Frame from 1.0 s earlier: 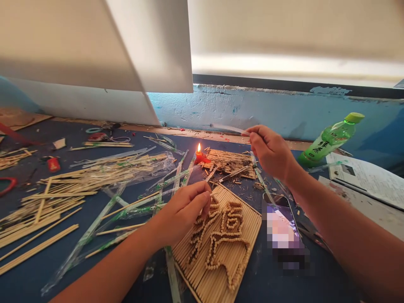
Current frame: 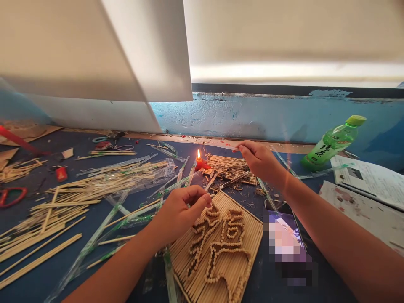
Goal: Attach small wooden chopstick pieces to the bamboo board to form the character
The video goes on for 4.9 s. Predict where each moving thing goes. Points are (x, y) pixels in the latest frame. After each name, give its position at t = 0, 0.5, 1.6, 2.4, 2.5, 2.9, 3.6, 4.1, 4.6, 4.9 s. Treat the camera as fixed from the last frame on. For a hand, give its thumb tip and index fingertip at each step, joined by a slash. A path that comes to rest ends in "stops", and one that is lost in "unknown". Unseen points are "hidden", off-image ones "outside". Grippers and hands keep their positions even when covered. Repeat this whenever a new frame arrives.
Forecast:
translucent glue stick: (221, 146) (211, 160) (215, 159) stops
small wooden chopstick piece: (210, 198) hidden (174, 167) (199, 181) (201, 181) (200, 182) (201, 184) (201, 184) (198, 180) (196, 179)
left hand: (211, 197)/(211, 209) (197, 180)/(201, 184) (174, 167)/(177, 174) (201, 184)/(199, 182) (202, 185)/(200, 182) (199, 185)/(200, 182) (203, 186)/(200, 183) (202, 185)/(200, 183) (198, 178)/(198, 182) (197, 177)/(197, 183)
right hand: (240, 148)/(235, 154) (232, 161)/(230, 170) (233, 160)/(227, 161) (231, 161)/(225, 161) stops

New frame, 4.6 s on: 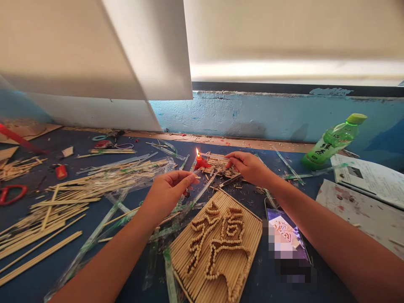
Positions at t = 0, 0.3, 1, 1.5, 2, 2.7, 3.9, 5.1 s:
translucent glue stick: (215, 157) (215, 157) (221, 154) (216, 161) (211, 168) (211, 169) (238, 178) hidden
small wooden chopstick piece: (198, 178) (196, 177) (186, 172) (187, 172) (182, 170) (182, 170) (200, 182) (205, 189)
left hand: (197, 176)/(198, 180) (197, 175)/(197, 181) (189, 169)/(189, 180) (190, 168)/(189, 182) (183, 166)/(184, 178) (183, 166)/(184, 179) (201, 179)/(197, 195) (208, 189)/(203, 203)
right hand: (230, 160)/(224, 161) (230, 161)/(223, 161) (234, 157)/(231, 161) (230, 160)/(225, 162) (227, 166)/(225, 170) (227, 168)/(224, 172) (243, 198)/(248, 197) (208, 194)/(206, 190)

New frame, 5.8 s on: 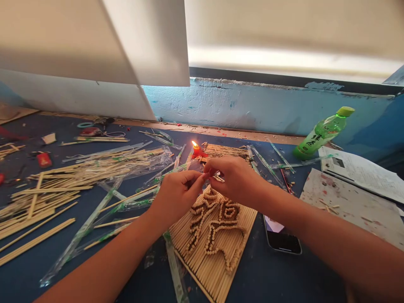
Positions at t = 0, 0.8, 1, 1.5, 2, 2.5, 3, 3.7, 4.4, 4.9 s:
small wooden chopstick piece: (208, 175) (262, 209) (264, 208) (235, 185) (233, 174) (234, 188) hidden hidden (247, 195) (283, 168)
left hand: (208, 178)/(207, 188) (210, 179)/(204, 192) (211, 180)/(207, 186) (225, 211)/(219, 221) (206, 177)/(211, 171) (204, 171)/(204, 184) (205, 170)/(205, 186) (206, 172)/(206, 186) (211, 179)/(209, 191) (231, 276)/(227, 274)
right hand: (211, 178)/(207, 178) (264, 210)/(265, 210) (266, 206)/(266, 207) (240, 187)/(238, 182) (238, 177)/(236, 172) (238, 189)/(234, 186) (227, 237)/(224, 243) (232, 257)/(233, 269) (254, 195)/(255, 193) (288, 171)/(291, 168)

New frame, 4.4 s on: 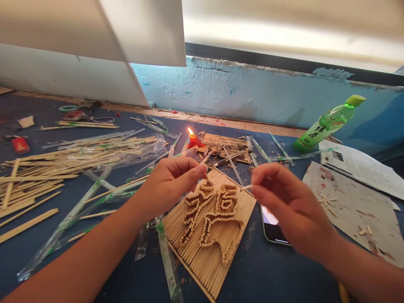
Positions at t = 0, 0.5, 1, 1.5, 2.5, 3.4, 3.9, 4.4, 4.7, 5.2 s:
small wooden chopstick piece: (247, 187) (291, 158) (283, 159) (266, 171) (238, 193) (251, 180) (226, 219) hidden hidden hidden
left hand: (208, 170)/(205, 182) (227, 271)/(222, 268) (163, 155)/(164, 196) (169, 144)/(164, 180) (228, 214)/(231, 212) (168, 153)/(157, 176) (174, 157)/(166, 187) (176, 158)/(167, 190) stops
right hand: (255, 188)/(256, 185) (296, 161)/(300, 158) (288, 161)/(290, 158) (271, 172)/(275, 170) (249, 195)/(249, 192) (259, 180)/(260, 178) (237, 218)/(229, 219) (222, 229)/(215, 232) (220, 233)/(216, 232) (219, 232)/(215, 233)

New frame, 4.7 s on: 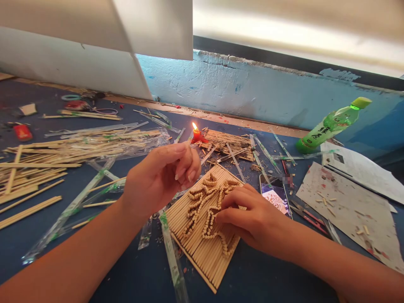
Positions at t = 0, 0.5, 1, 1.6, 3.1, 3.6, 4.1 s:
left hand: (187, 148)/(177, 180) (189, 149)/(175, 179) (188, 149)/(176, 181) (186, 149)/(176, 182) (203, 158)/(194, 174) (204, 162)/(197, 177) (221, 172)/(223, 171)
right hand: (223, 226)/(220, 225) (223, 224)/(219, 225) (221, 225)/(219, 225) (221, 223)/(218, 223) (309, 182)/(298, 172) (341, 211)/(335, 211) (312, 185)/(304, 181)

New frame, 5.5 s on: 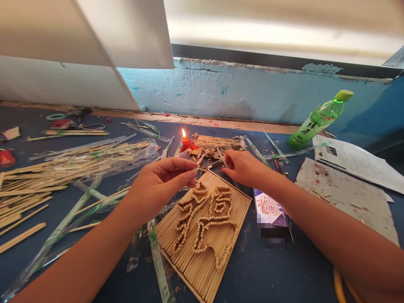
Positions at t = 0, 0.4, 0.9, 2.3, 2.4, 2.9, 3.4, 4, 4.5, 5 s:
translucent glue stick: (222, 158) (222, 147) (210, 127) (197, 135) (197, 135) (197, 135) (197, 136) (208, 139) (220, 159) (215, 168)
small wooden chopstick piece: (199, 169) (200, 169) (191, 164) (181, 154) (181, 154) (182, 157) (181, 157) (185, 159) (192, 164) (195, 166)
left hand: (199, 174)/(197, 169) (198, 174)/(196, 170) (193, 167)/(190, 165) (184, 159)/(181, 157) (183, 158)/(181, 157) (184, 162)/(181, 159) (184, 160)/(181, 159) (187, 162)/(184, 163) (194, 168)/(190, 166) (194, 167)/(190, 165)
right hand: (224, 170)/(228, 166) (230, 158)/(225, 156) (224, 137)/(216, 133) (209, 140)/(204, 139) (210, 141)/(204, 140) (210, 141)/(204, 141) (210, 141)/(204, 141) (222, 149)/(217, 148) (235, 172)/(229, 169) (229, 178)/(224, 177)

